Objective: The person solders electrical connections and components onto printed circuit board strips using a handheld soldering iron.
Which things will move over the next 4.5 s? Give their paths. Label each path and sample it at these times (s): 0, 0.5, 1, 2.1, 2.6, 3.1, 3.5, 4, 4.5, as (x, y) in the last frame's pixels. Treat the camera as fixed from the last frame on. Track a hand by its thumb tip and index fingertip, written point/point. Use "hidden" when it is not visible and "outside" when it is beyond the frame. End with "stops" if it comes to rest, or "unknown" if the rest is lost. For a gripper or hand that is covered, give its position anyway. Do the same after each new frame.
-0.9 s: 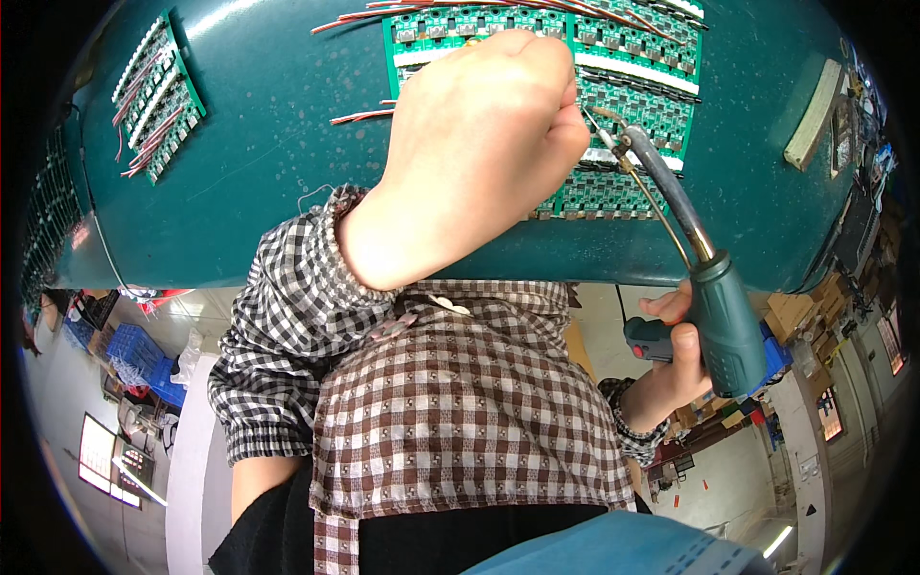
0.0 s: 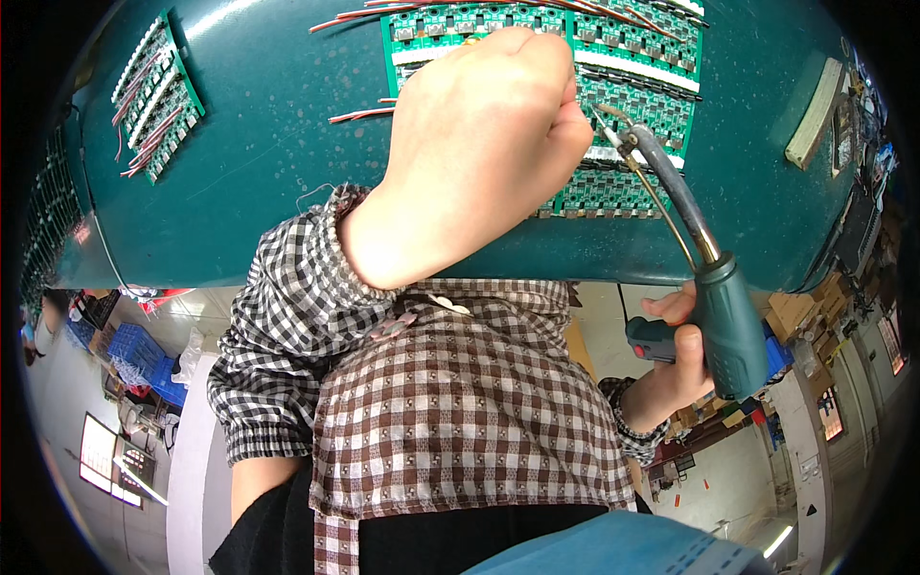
green soldering gun: (716, 273) (770, 245) (785, 211) (788, 221) (792, 224) (785, 222) (783, 214) (783, 221) (774, 274)
left hand: (549, 99)/(547, 95) (547, 99)/(549, 95) (447, 79)/(455, 65) (513, 150)/(564, 117) (518, 154)/(575, 128) (275, 4)/outside outside outside (552, 87)/(543, 77)
right hand: (687, 332)/(699, 277) (760, 297)/(733, 242) (785, 263)/(753, 208) (782, 279)/(752, 213) (785, 279)/(757, 215) (779, 261)/(752, 214) (778, 257)/(752, 213) (778, 268)/(750, 217) (763, 330)/(744, 263)

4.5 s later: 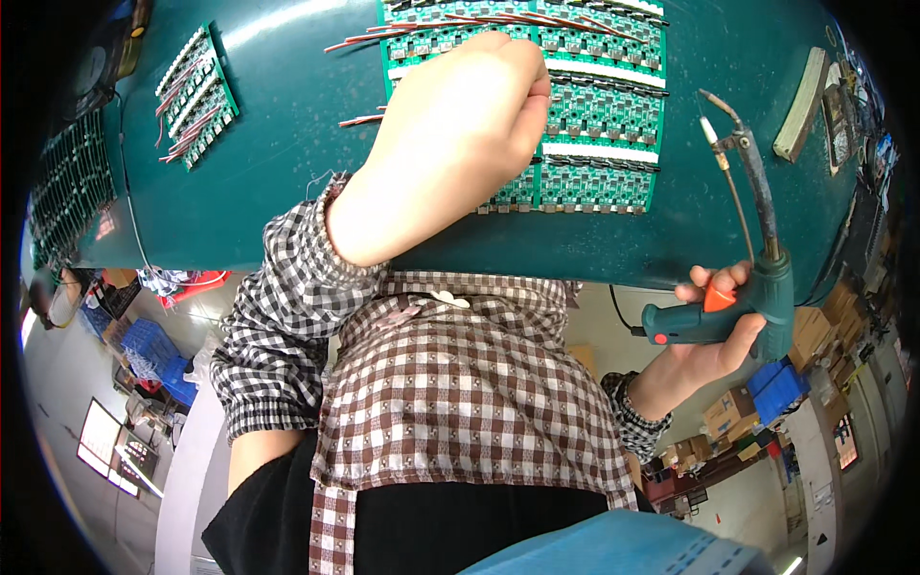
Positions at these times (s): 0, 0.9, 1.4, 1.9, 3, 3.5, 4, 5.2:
green soldering gun: (772, 269) (720, 270) (705, 265) (701, 265) (702, 264) (697, 258) (703, 259) (744, 288)
left hand: (533, 96)/(525, 87) (555, 103)/(549, 97) (551, 101)/(550, 96) (554, 101)/(551, 96) (555, 105)/(548, 96) (554, 103)/(548, 94) (552, 104)/(545, 95) (514, 112)/(507, 103)
right hand: (764, 327)/(741, 262) (698, 323)/(701, 270) (674, 317)/(680, 277) (667, 316)/(686, 268) (667, 316)/(682, 274) (659, 311)/(682, 267) (672, 312)/(688, 266) (721, 339)/(729, 278)

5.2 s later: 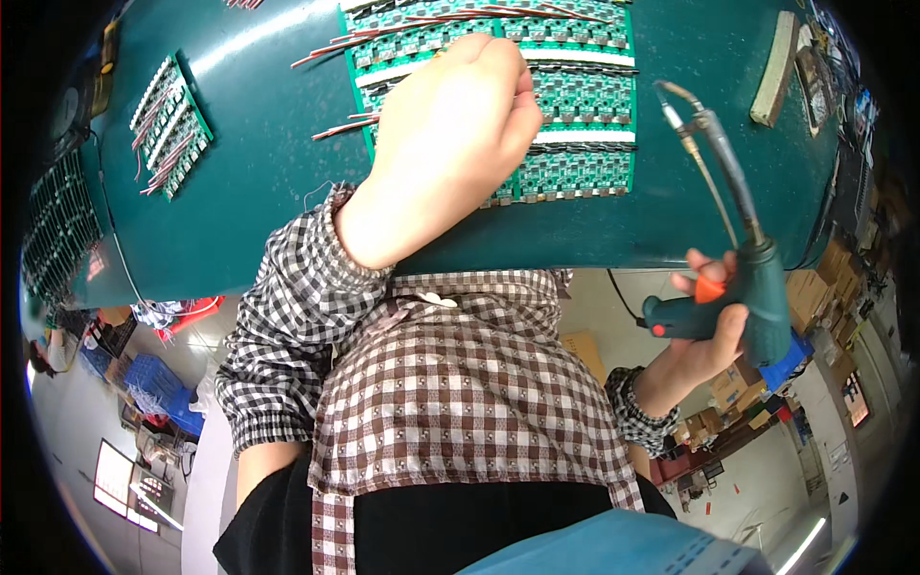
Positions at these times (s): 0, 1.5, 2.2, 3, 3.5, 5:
green soldering gun: (758, 256) (690, 258) stops
left hand: (517, 93)/(509, 85) (522, 103)/(518, 102) (522, 109)/(513, 105) (521, 107)/(508, 103) (521, 104)/(507, 103) (521, 92)/(514, 86)
right hand: (743, 309)/(740, 249) (656, 314)/(671, 270) (655, 311)/(667, 271) (650, 307)/(672, 267) (632, 315)/(673, 269) (642, 316)/(672, 272)

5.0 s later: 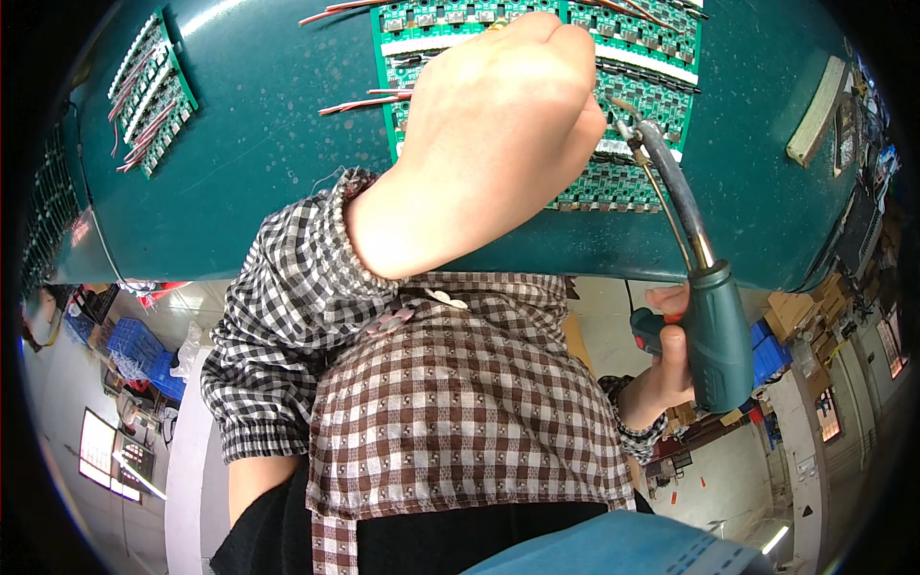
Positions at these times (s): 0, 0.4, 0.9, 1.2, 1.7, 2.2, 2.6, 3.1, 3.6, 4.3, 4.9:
green soldering gun: (710, 279) (708, 277) (714, 282) (716, 283) (709, 280) (708, 281) (708, 280) (704, 279) (712, 282) (782, 201) (754, 169)
left hand: (575, 78)/(572, 70) (573, 78)/(569, 71) (578, 74)/(575, 71) (567, 92)/(558, 85) (566, 91)/(560, 89) (572, 93)/(571, 92) (574, 93)/(574, 89) unknown
right hand: (659, 332)/(690, 285) (668, 325)/(686, 281) (674, 329)/(695, 286) (673, 329)/(694, 282) (674, 335)/(689, 278) (673, 334)/(685, 282) (673, 332)/(691, 277) (671, 328)/(689, 277) (677, 333)/(684, 288) (781, 250)/(752, 192) (757, 224)/(719, 169)

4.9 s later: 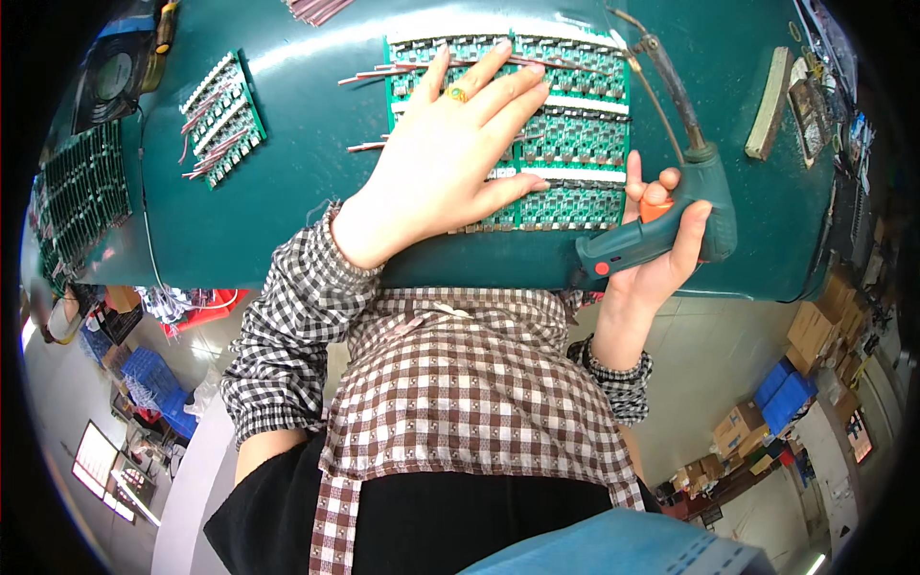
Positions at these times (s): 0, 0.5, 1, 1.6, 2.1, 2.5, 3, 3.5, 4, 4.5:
green soldering gun: (701, 165) (691, 219) (674, 219) (739, 201) (742, 195) (745, 146) (748, 133) (738, 189) (734, 188) (734, 178)
left hand: (527, 171)/(545, 91) (551, 85)/(567, 80) (530, 78)/(550, 81) (342, 28)/(329, 21) (448, 163)/(491, 110) outside unknown
right hand: (715, 212)/(674, 176) (693, 283)/(648, 227) (672, 279)/(631, 227) (745, 238)/(713, 200) (747, 229)/(714, 192) (752, 226)/(720, 192) (754, 223)/(723, 191) (746, 214)/(715, 187) (739, 210)/(711, 187) (746, 218)/(716, 190)

